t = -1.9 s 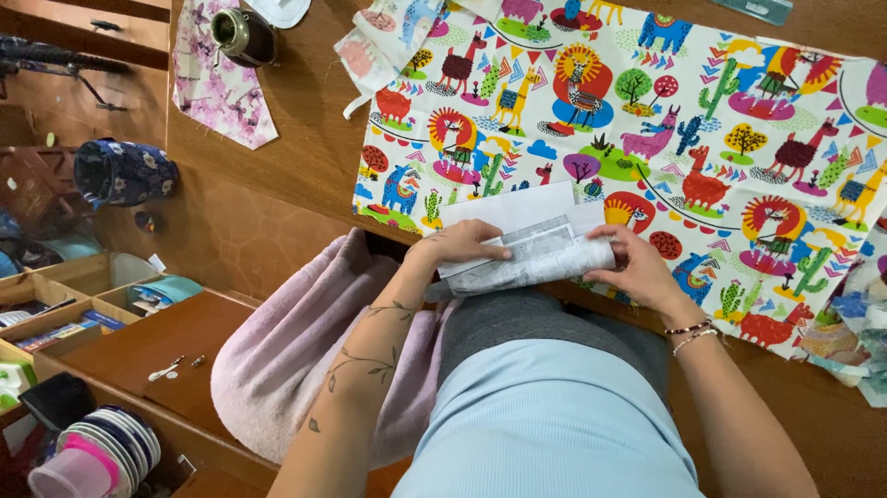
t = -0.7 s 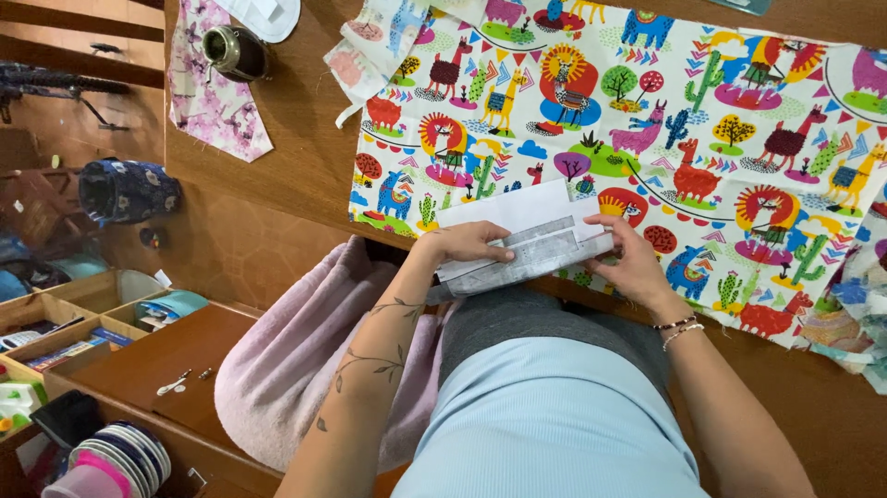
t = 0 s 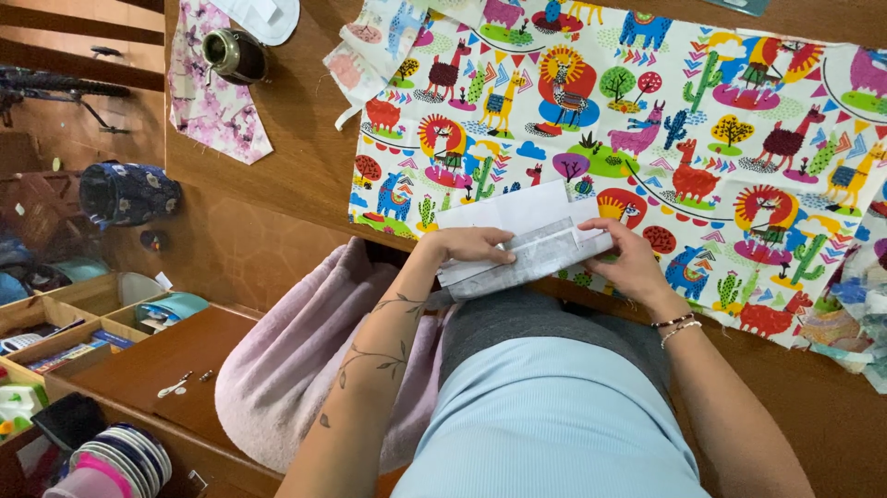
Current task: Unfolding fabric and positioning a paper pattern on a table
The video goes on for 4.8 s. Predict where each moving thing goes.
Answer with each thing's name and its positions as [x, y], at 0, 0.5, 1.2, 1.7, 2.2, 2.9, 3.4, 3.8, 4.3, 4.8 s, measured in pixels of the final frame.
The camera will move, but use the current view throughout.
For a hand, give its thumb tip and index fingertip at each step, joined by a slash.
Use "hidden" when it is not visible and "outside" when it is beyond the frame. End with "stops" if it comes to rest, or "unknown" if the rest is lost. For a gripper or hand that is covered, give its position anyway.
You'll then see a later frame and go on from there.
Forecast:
white printed paper pattern: [520, 242] [506, 237] [517, 242] [509, 243] [504, 244] [514, 239] [521, 190] [557, 205] [581, 210] [609, 178]
left hand: [509, 256]/[515, 240] [569, 238]/[565, 245] [565, 246]/[574, 254] [567, 258]/[567, 265] [547, 229]/[554, 237] [528, 216]/[526, 210] [528, 168]/[499, 151] [489, 201]/[498, 183] [541, 256]/[480, 237] [568, 229]/[565, 231]
right hand: [585, 265]/[582, 223] [580, 266]/[571, 232] [595, 258]/[583, 274] [573, 262]/[576, 271] [564, 229]/[565, 244] [582, 196]/[577, 206] [529, 288]/[564, 177] [602, 221]/[603, 192] [636, 248]/[610, 246] [666, 225]/[685, 212]

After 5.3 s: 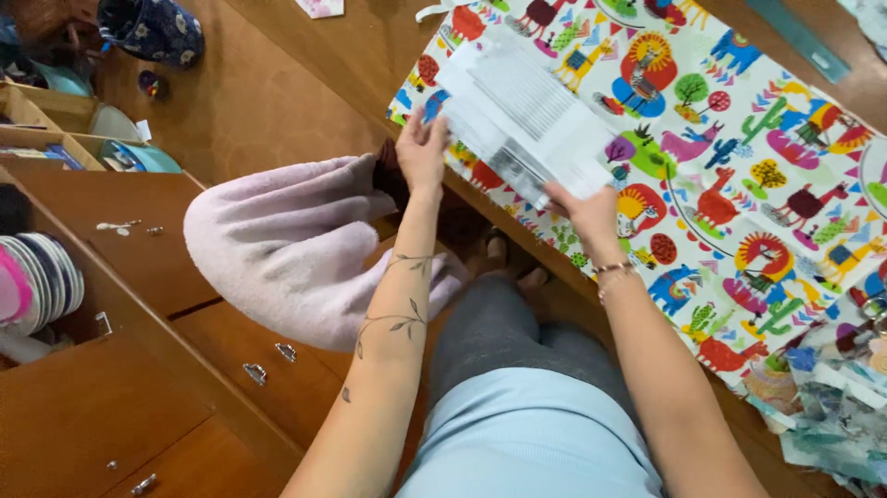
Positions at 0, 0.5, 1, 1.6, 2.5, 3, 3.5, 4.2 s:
white printed paper pattern: [524, 118] [482, 125] [481, 120] [479, 120] [481, 127] [480, 124] stops
left hand: [444, 118]/[424, 107] [493, 171]/[443, 128] [491, 171]/[436, 129] [490, 181]/[434, 131] [499, 186]/[434, 127] stops
right hand: [543, 182]/[566, 181] [504, 174]/[538, 174] [520, 164]/[543, 160] [515, 169]/[552, 151] [543, 173]/[562, 166] [540, 169]/[566, 149] [506, 185]/[517, 138] [496, 188]/[519, 138]

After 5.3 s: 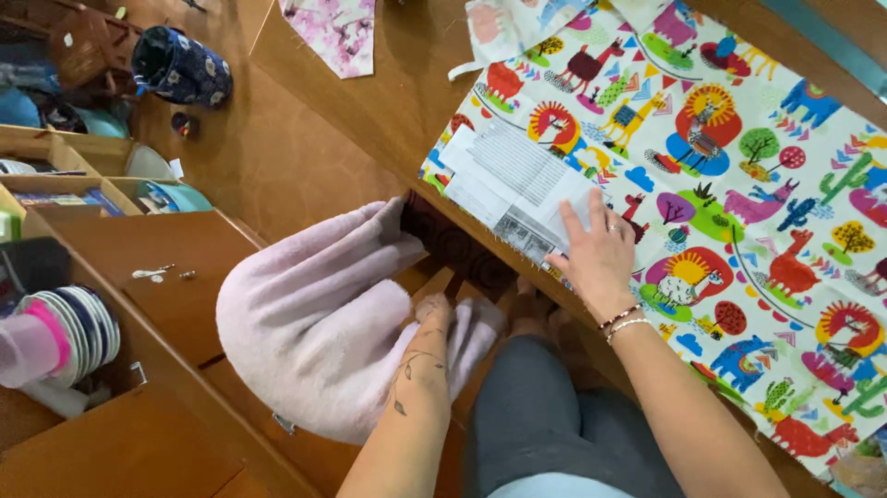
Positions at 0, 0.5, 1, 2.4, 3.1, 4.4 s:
wooden chair draped with pink towel: [346, 318] [332, 356] [340, 409] hidden hidden hidden
left hand: [440, 308]/[441, 310] [426, 345]/[420, 343] [349, 427]/[343, 413] [490, 221]/[500, 220] [490, 209]/[523, 188] [493, 267]/[534, 227]

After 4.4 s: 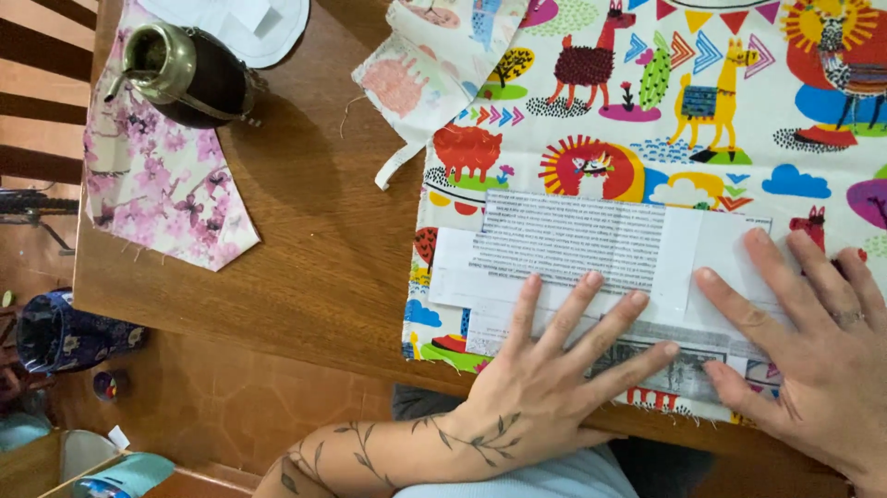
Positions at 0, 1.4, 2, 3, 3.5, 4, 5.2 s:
white printed paper pattern: [617, 297] [678, 253] [643, 215] [644, 302] [630, 298] stops
left hand: [615, 443]/[675, 350] [591, 307]/[646, 264] [539, 292]/[580, 236] [630, 408]/[647, 318] [617, 383]/[639, 316] [602, 370]/[623, 312] [605, 382]/[626, 320]
right hand: [711, 362]/[707, 274] [881, 339]/[860, 337] [797, 342]/[789, 334] [886, 379]/[877, 337] [765, 344]/[776, 322] [762, 341]/[769, 317] [764, 336]/[773, 328]

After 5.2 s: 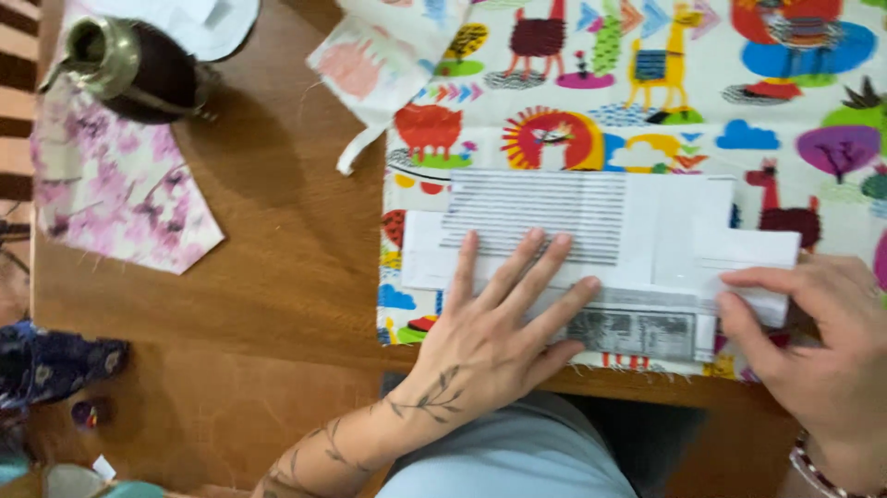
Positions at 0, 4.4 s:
right hand: [728, 286]/[735, 277] outside

